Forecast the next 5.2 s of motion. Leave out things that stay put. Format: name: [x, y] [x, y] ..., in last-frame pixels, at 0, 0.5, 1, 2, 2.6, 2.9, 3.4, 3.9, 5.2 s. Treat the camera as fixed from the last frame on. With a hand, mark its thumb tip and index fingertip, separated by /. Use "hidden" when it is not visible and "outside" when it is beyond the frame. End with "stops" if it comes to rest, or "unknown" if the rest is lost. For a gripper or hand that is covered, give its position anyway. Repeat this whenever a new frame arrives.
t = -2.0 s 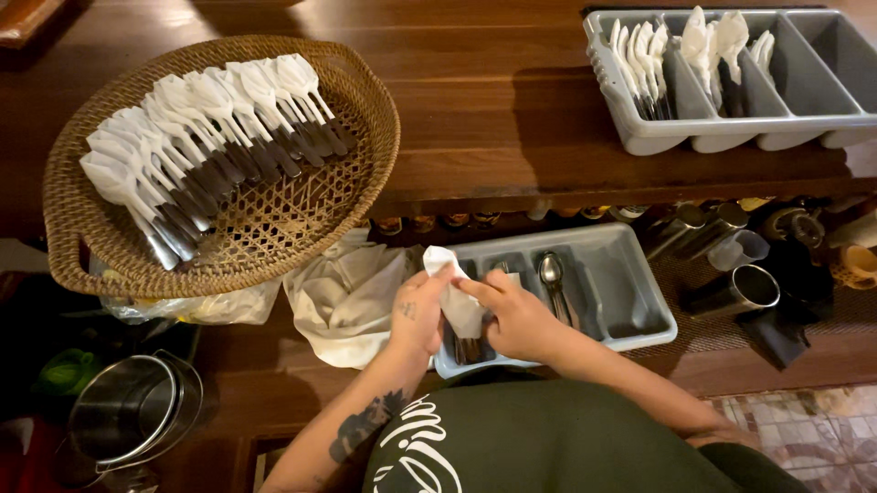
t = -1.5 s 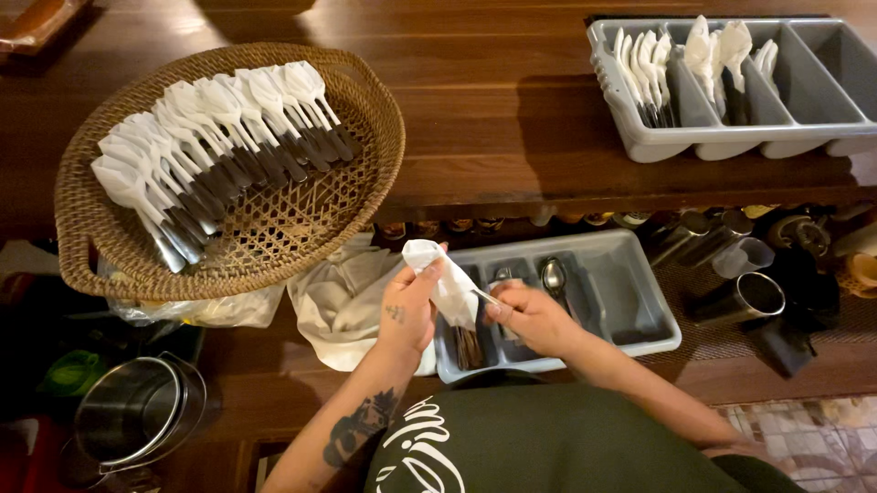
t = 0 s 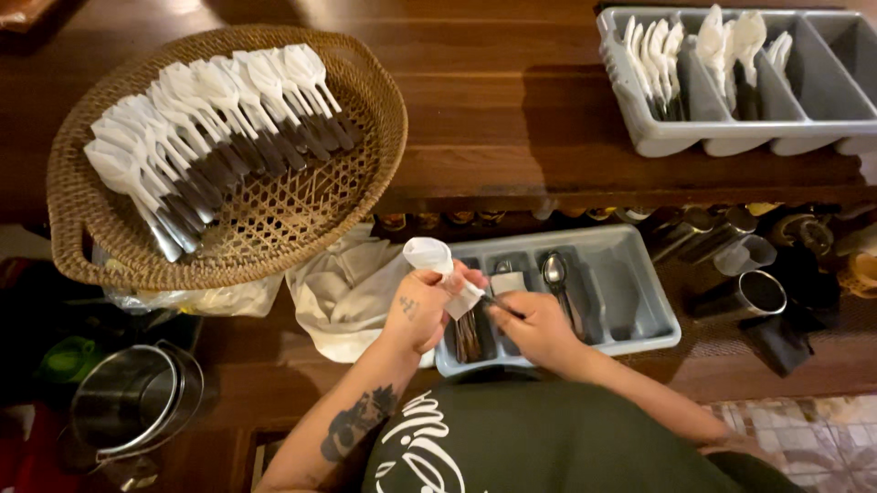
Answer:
metal spoon: [469, 285] [470, 285] [466, 285] [470, 290] [470, 286] [472, 270] [349, 151] [95, 153] [147, 214]
white paper napkin: [440, 270] [437, 257] [433, 258] [432, 267] [436, 260] [431, 253] [301, 93] [56, 109] [119, 185]
left hand: [459, 273]/[465, 275] [459, 275]/[463, 274] [462, 278]/[465, 279] [466, 284]/[469, 283] [469, 283]/[474, 284] [480, 268]/[485, 265] [353, 157]/[356, 135] [101, 167]/[82, 172] [358, 368]/[351, 344]
right hand: [493, 314]/[507, 333] [498, 310]/[502, 326] [501, 321]/[500, 340] [497, 326]/[500, 342] [495, 314]/[496, 326] [510, 308]/[537, 274] [531, 344]/[540, 307] [525, 337]/[537, 311] [506, 330]/[493, 289]

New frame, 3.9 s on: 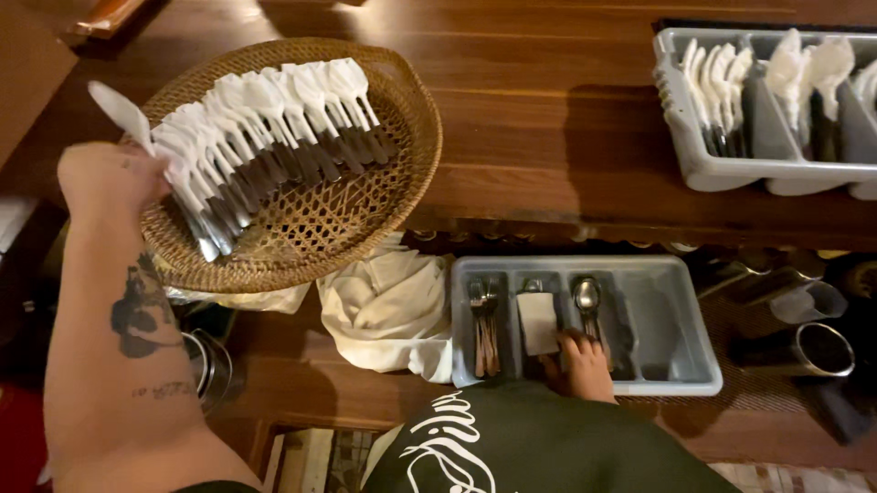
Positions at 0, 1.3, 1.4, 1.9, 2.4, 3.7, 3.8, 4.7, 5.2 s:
metal spoon: [153, 153] [197, 217] stops
white paper napkin: [125, 114] [183, 194] stops
white paper napkin: hidden hidden hidden hidden hidden [549, 313] [550, 317] [524, 311] [526, 317]
left hand: [159, 165]/[143, 170] [367, 374]/[361, 350] [362, 378]/[356, 353] [397, 383]/[395, 356] [400, 386]/[399, 357] [414, 391]/[413, 362] [426, 381]/[424, 353] [508, 331]/[483, 272] [502, 328]/[476, 272]
right hand: [545, 358]/[559, 332] [526, 347]/[516, 304] [539, 341]/[531, 300] [543, 340]/[541, 324] [544, 339]/[545, 331] [567, 324]/[565, 321] [566, 327]/[565, 318] [530, 323]/[541, 285] [527, 331]/[539, 285]

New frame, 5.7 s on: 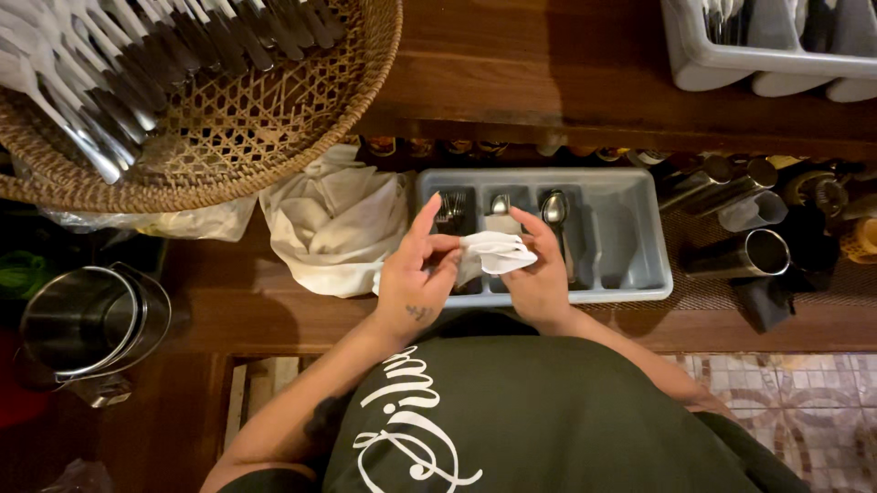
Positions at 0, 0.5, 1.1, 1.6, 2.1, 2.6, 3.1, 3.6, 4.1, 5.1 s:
white paper napkin: [491, 252] [432, 236] [438, 244] [472, 247] [472, 252] [470, 255] [468, 256] [467, 257] [467, 257] [381, 212]
left hand: [457, 256]/[435, 199] [418, 242]/[385, 205] [421, 249]/[390, 212] [439, 251]/[417, 207] [449, 259]/[423, 208] [441, 256]/[420, 210] [444, 261]/[420, 211] [445, 262]/[422, 211] [445, 260]/[422, 210] [386, 246]/[385, 243]
right hand: [492, 261]/[513, 218] [522, 221]/[526, 212] [484, 253]/[489, 227] [475, 255]/[473, 231] [476, 252]/[472, 231] [475, 253]/[473, 233] [473, 256]/[470, 236] [473, 257]/[468, 237] [472, 256]/[470, 238] [469, 250]/[465, 233]

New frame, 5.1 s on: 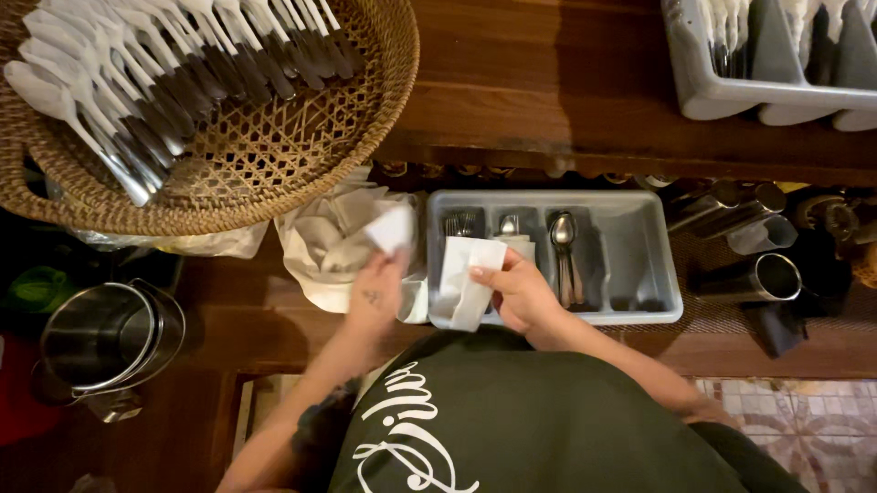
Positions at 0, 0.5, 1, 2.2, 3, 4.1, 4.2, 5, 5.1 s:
white paper napkin: [391, 229] [453, 240] [398, 264] [335, 253] [361, 246] [485, 263] [511, 273] [506, 285] [505, 285]
folded white paper napkin: [469, 279] [471, 286] [515, 266] stops
metal spoon: hidden hidden hidden hidden [476, 269] [501, 305] [499, 310] [517, 321] [516, 320]
left hand: [394, 262]/[393, 259] [444, 258]/[460, 252] [354, 264]/[342, 229] [316, 259]/[321, 235] [362, 239]/[367, 229] [488, 248]/[494, 235] [499, 252]/[505, 240] [508, 269]/[522, 198] [509, 268]/[523, 198]
right hand: [477, 270]/[474, 253] [480, 266]/[482, 252] [533, 252]/[528, 243] [450, 275]/[454, 265] [476, 280]/[470, 260] [506, 323]/[497, 297] [501, 329]/[499, 304] [521, 306]/[529, 257] [525, 298]/[532, 253]

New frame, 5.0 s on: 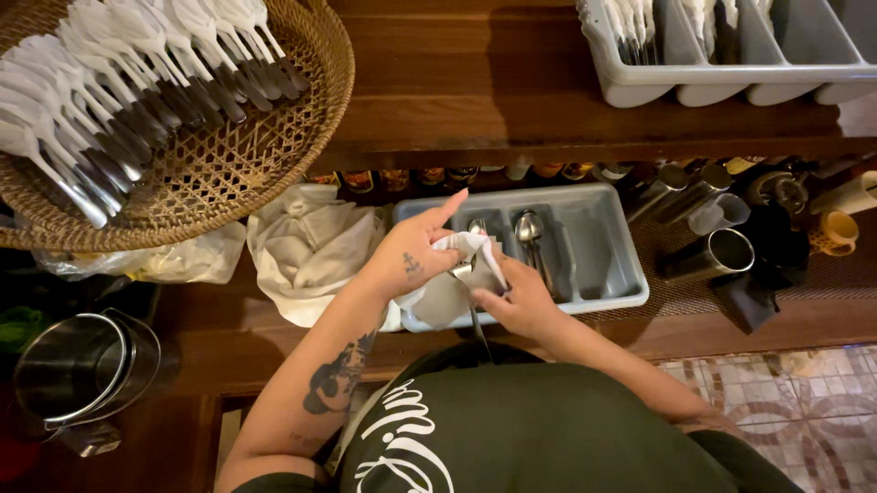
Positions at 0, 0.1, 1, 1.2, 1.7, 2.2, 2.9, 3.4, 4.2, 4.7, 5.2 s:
white paper napkin: [459, 277] [459, 277] [460, 281] [447, 283] [472, 283] [471, 280] [468, 280] [440, 234] [460, 257] [446, 248] [435, 229]
metal spoon: [473, 310] [472, 308] [472, 301] [472, 297] [474, 303] [477, 302] [475, 302] [457, 261] [483, 276] [463, 261] [464, 241]
left hand: [455, 258]/[463, 192] [456, 258]/[463, 192] [466, 263]/[479, 185] [433, 217]/[472, 231] [477, 261]/[482, 263] [459, 300]/[476, 260] [468, 265]/[474, 267] [425, 206]/[434, 218] [462, 227]/[473, 224] [443, 222]/[452, 212] [430, 203]/[438, 190]
right hand: [480, 296]/[483, 249] [483, 289]/[484, 245] [481, 256]/[492, 245] [479, 246]/[485, 237] [485, 243]/[489, 246] [480, 262]/[488, 247] [475, 266]/[478, 246] [465, 279]/[461, 296] [473, 242]/[474, 238] [483, 277]/[450, 242] [475, 258]/[476, 276]

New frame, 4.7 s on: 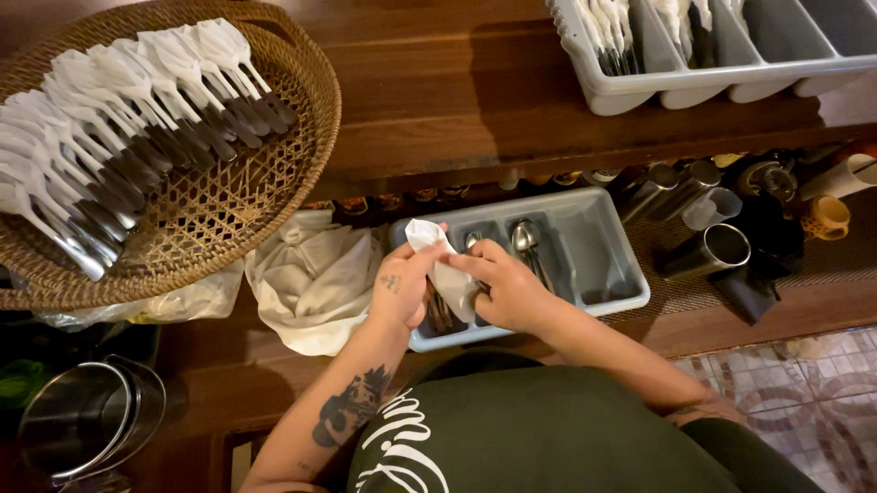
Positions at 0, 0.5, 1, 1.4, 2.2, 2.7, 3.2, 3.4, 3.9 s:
white paper napkin: [443, 267] [430, 250] [433, 241] [433, 246] [426, 247] [411, 229] [410, 232] [414, 227] [404, 239]
metal spoon: [460, 278] [459, 258] [463, 255] [460, 261] [455, 267] [447, 259] [452, 258] [454, 263] [445, 270]
left hand: [437, 242]/[445, 230] [423, 225]/[429, 210] [431, 227]/[439, 227] [431, 238]/[438, 223] [440, 255]/[442, 246] [429, 242]/[434, 242] [438, 246]/[445, 245] [440, 250]/[448, 249] [435, 258]/[440, 259]
right hand: [482, 292]/[445, 260] [472, 274]/[475, 292] [479, 271]/[488, 300] [482, 273]/[483, 295] [480, 281]/[493, 301] [463, 290]/[470, 302] [486, 274]/[490, 297] [489, 283]/[480, 312] [479, 295]/[480, 311]

